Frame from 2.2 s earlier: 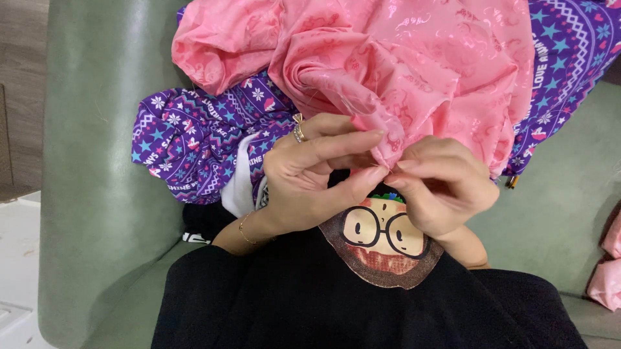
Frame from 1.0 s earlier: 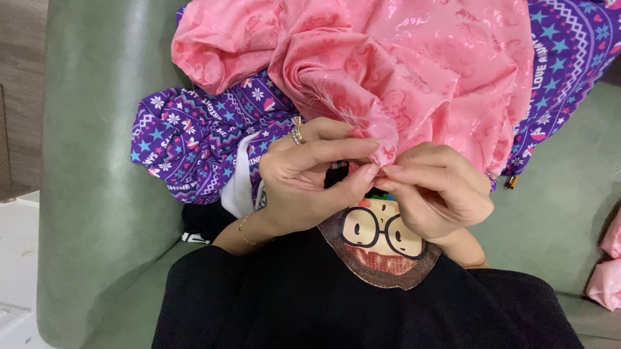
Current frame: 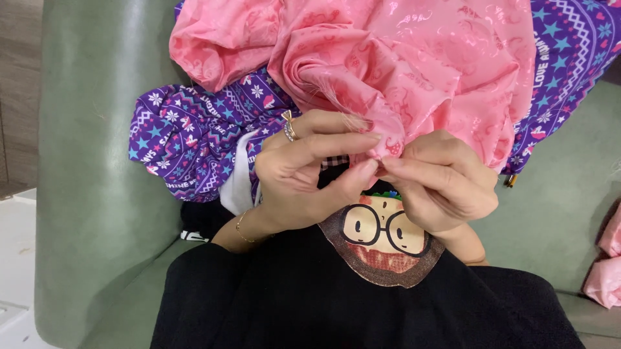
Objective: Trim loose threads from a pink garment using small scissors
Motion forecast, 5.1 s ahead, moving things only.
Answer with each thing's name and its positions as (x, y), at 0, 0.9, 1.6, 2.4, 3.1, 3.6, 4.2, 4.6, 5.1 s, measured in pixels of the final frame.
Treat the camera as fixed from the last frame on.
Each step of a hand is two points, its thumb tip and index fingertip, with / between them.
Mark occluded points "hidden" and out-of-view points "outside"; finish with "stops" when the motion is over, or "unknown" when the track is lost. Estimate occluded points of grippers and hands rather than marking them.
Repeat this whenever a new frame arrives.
pink satin garment: (388, 70) (389, 69) (389, 70) (389, 69) (392, 79) (394, 81) (414, 75) (420, 70) (427, 71)
left hand: (376, 158)/(371, 138) (374, 158)/(370, 143) (373, 165)/(372, 146) (388, 183)/(392, 170) (387, 173)/(395, 130) (389, 166)/(398, 120) (398, 160)/(409, 119) (397, 147)/(408, 124) (397, 142)/(405, 132)
right hand: (389, 161)/(392, 160) (389, 164)/(390, 162) (375, 173)/(389, 165) (387, 182)/(402, 168) (575, 47)/(554, 81) outside outside outside outside

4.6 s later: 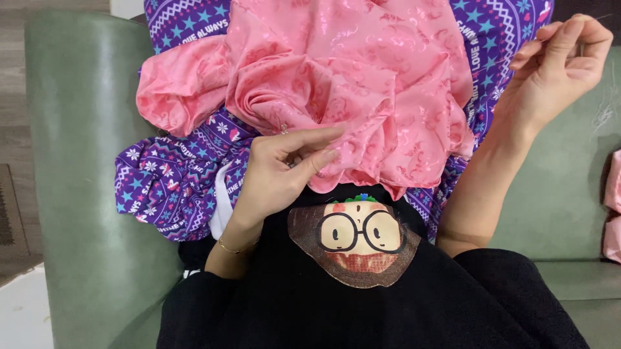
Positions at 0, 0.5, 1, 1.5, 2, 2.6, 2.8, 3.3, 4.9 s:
pink satin garment: (335, 82) (348, 80) (348, 80) (332, 86) (340, 82) (321, 81) (321, 80) (320, 80) (339, 87)
left hand: (335, 153)/(339, 132) (340, 149)/(344, 138) (256, 125)/(219, 75) (163, 98)/(138, 93) (325, 143)/(299, 116) (361, 138)/(354, 133) (358, 139)/(352, 131) (349, 132)/(344, 135) (269, 69)/(272, 75)
right hand: (576, 20)/(574, 30) (546, 23)/(543, 28) (537, 36)/(535, 31) (409, 123)/(419, 105) (376, 144)/(374, 143) (381, 125)/(389, 103) (370, 132)/(378, 114) (359, 131)/(361, 123) unknown

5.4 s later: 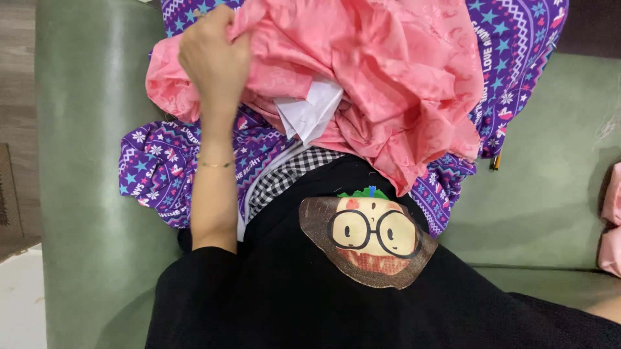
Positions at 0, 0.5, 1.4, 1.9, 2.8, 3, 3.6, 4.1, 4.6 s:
pink satin garment: (354, 73) (358, 71) (342, 74) (341, 72) (333, 74) (333, 72) (345, 70) (351, 73) (356, 77)
left hand: (238, 27)/(232, 44) (322, 116)/(324, 81) (337, 108)/(320, 32) (321, 108)/(304, 37) (328, 114)/(348, 46) (332, 119)/(348, 44) (365, 117)/(362, 86) (357, 114)/(360, 94) (378, 143)/(391, 118)

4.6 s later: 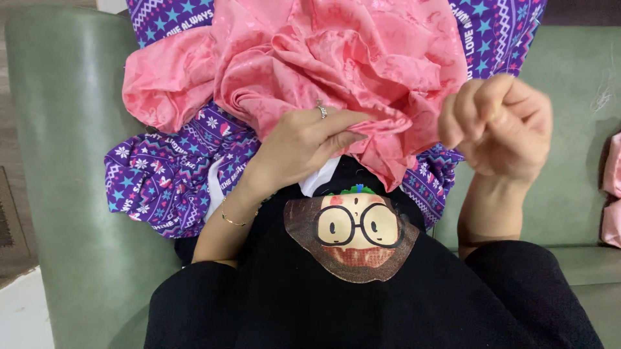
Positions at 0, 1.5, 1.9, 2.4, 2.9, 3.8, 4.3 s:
pink satin garment: (330, 76) (311, 79) (299, 73) (283, 84) (285, 85) (285, 80) (294, 76)
left hand: (359, 141)/(370, 115) (245, 89)/(248, 115) (192, 93)/(208, 114) (177, 129)/(179, 159) (97, 146)/(155, 131) (81, 102)/outside (91, 47)/(98, 67)
right hand: (486, 115)/(480, 128) (554, 100)/(600, 79) (298, 94)/(295, 102) (369, 116)/(372, 140) (387, 125)/(379, 139) (346, 55)/(326, 49) (382, 112)/(368, 85)

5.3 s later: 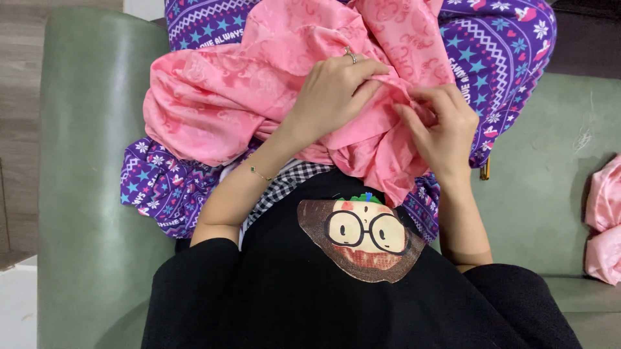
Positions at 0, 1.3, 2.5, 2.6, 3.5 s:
pink satin garment: (310, 92) (322, 102) (299, 99) (289, 97) (309, 91)
left hand: (378, 80)/(387, 70) (162, 105)/(180, 96) (169, 84)/(161, 74) (353, 116)/(365, 86) (205, 109)/(210, 99)
right hand: (398, 102)/(411, 94) (494, 133)/(490, 140) (470, 110)/(465, 134) (462, 111)/(459, 131) (497, 114)/(491, 118)

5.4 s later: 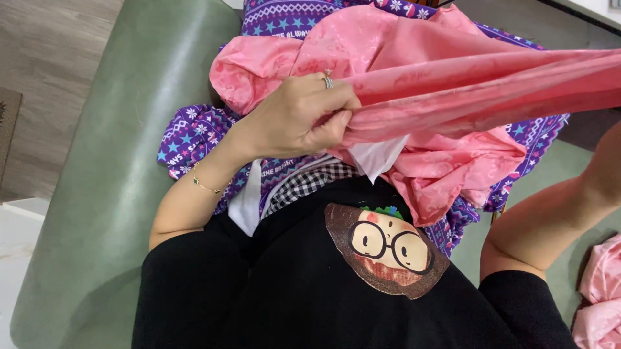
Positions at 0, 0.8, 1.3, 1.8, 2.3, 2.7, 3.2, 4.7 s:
pink satin garment: (408, 97) (402, 98) (399, 95) (394, 95) (395, 95) (398, 95) stops
left hand: (343, 112)/(347, 118) (284, 82)/(284, 86) (277, 83)/(264, 85) (274, 86)/(273, 95) (293, 87)/(294, 85) (291, 74)/(295, 62) (297, 71)/(299, 64) (348, 71)/(370, 42)

